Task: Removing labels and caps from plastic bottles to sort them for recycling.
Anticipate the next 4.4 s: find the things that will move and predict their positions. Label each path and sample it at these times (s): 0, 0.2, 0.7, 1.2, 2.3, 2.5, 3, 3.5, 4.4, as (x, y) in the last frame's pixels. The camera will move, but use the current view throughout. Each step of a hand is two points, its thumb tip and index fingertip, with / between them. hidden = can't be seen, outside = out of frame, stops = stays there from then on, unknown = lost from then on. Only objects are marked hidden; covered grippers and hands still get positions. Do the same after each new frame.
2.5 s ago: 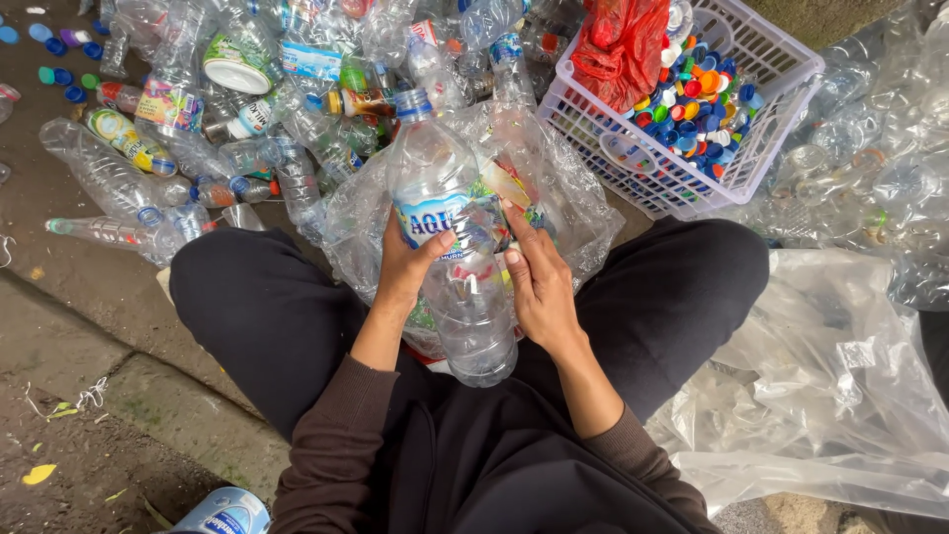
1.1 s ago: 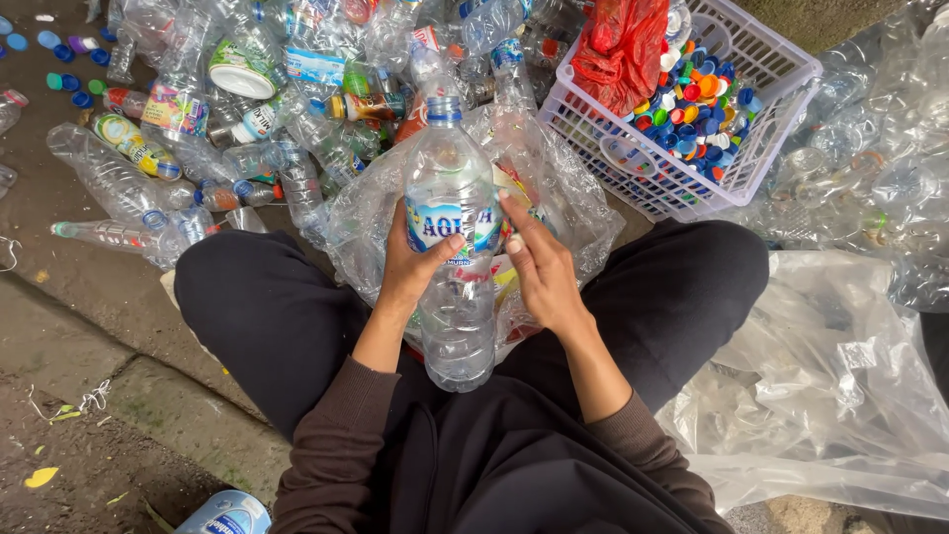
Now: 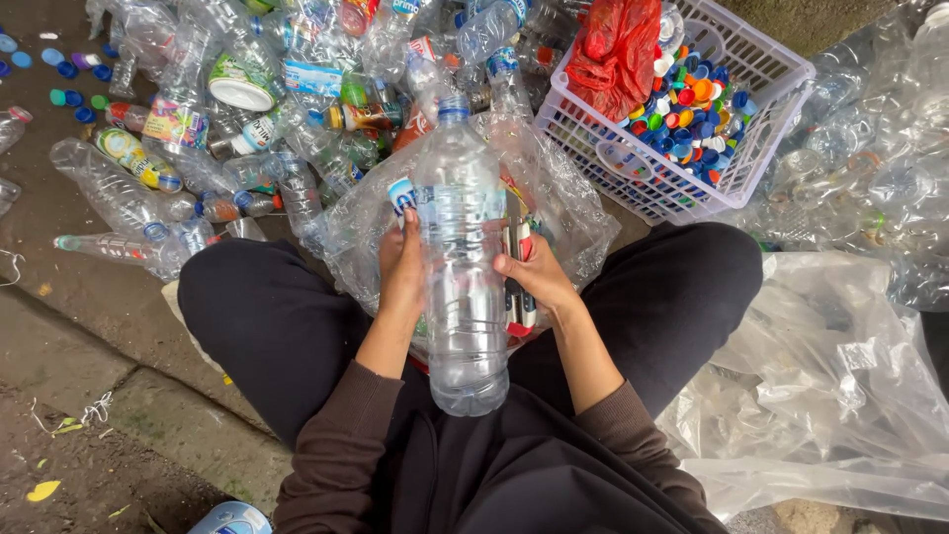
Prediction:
large clear plastic bottle with blue neck ring: (463, 260) (459, 265) (465, 249) (471, 256) (440, 221) (480, 183) (470, 156) (462, 161) (466, 236)
red, white and black utility knife: (525, 267) (521, 265) (525, 246) (529, 225) (516, 279) (539, 269) (531, 267) (544, 258) (520, 267)
left hand: (413, 204)/(411, 216) (410, 212)/(400, 225) (490, 261)/(450, 216) (484, 271)/(462, 217) (460, 247)/(422, 207) (483, 288)/(453, 225) (474, 269)/(458, 255) (452, 246)/(440, 236) (461, 252)/(442, 224)
right hand: (488, 255)/(495, 253) (482, 254)/(487, 230) (509, 203)/(506, 225) (507, 205)/(511, 208) (469, 309)/(476, 280) (493, 279)/(501, 256) (482, 273)/(500, 264) (497, 259)/(509, 253) (486, 279)/(495, 272)

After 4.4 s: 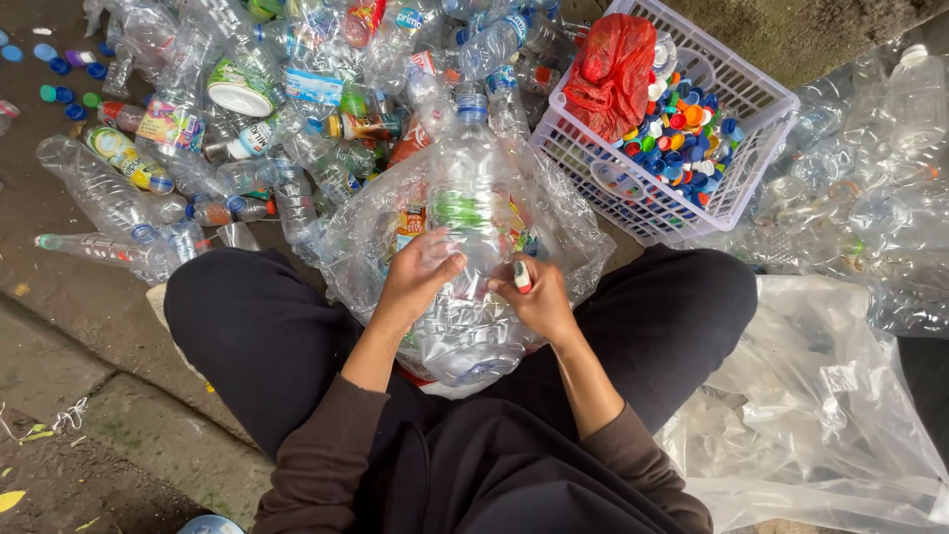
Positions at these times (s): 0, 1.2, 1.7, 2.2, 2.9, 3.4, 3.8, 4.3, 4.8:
large clear plastic bottle with blue neck ring: (470, 245) (468, 271) (458, 293) (463, 279) (474, 307) (468, 276) (475, 290) (464, 247) (470, 236)
red, white and black utility knife: (522, 277) (527, 253) (517, 265) (514, 253) (519, 230) (521, 223) (522, 213) (545, 213) (533, 231)
left hand: (465, 261)/(447, 232) (478, 262)/(454, 244) (459, 237)/(430, 218) (467, 241)/(441, 219) (483, 251)/(462, 219) (464, 233)/(437, 196) (465, 248)/(469, 236) (458, 240)/(454, 231) (445, 233)/(438, 228)
right hand: (487, 287)/(497, 281) (481, 263)/(496, 253) (479, 275)/(485, 270) (481, 262)/(488, 257) (485, 242)/(499, 233) (485, 239)/(490, 232) (487, 230)/(505, 201) (492, 230)/(511, 208) (491, 235)/(502, 230)

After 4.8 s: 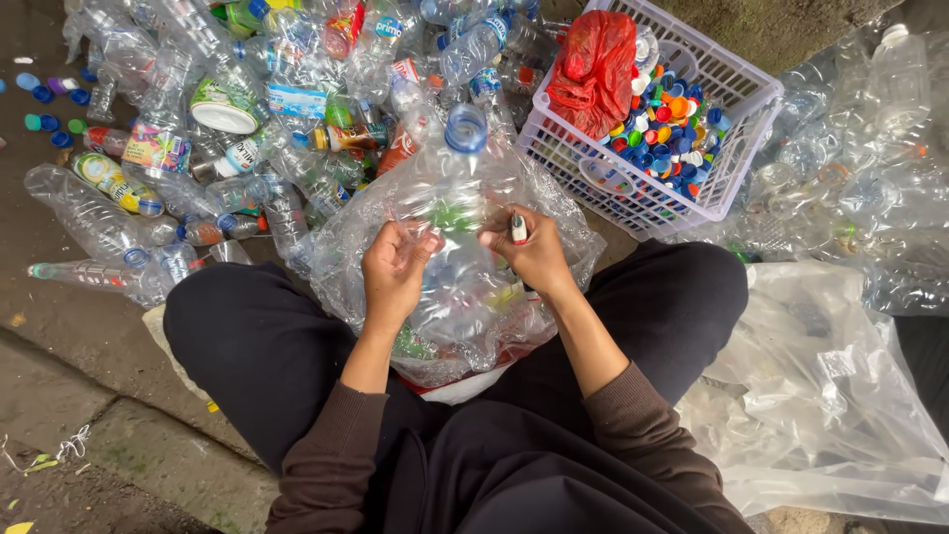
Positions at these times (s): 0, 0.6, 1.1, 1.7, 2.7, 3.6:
large clear plastic bottle with blue neck ring: (457, 240) (453, 235) (463, 230) (456, 197) (442, 154) hidden
red, white and black utility knife: (519, 231) (513, 228) (518, 230) (515, 231) (512, 232) (841, 194)
left hand: (431, 239)/(423, 234) (412, 230)/(414, 233) (438, 237)/(427, 221) (426, 236)/(425, 232) (434, 240)/(422, 226) (378, 242)/(369, 219)
right hand: (477, 238)/(488, 232) (477, 232)/(485, 233) (479, 242)/(488, 234) (480, 243)/(488, 236) (474, 236)/(488, 235) (919, 162)/(898, 166)

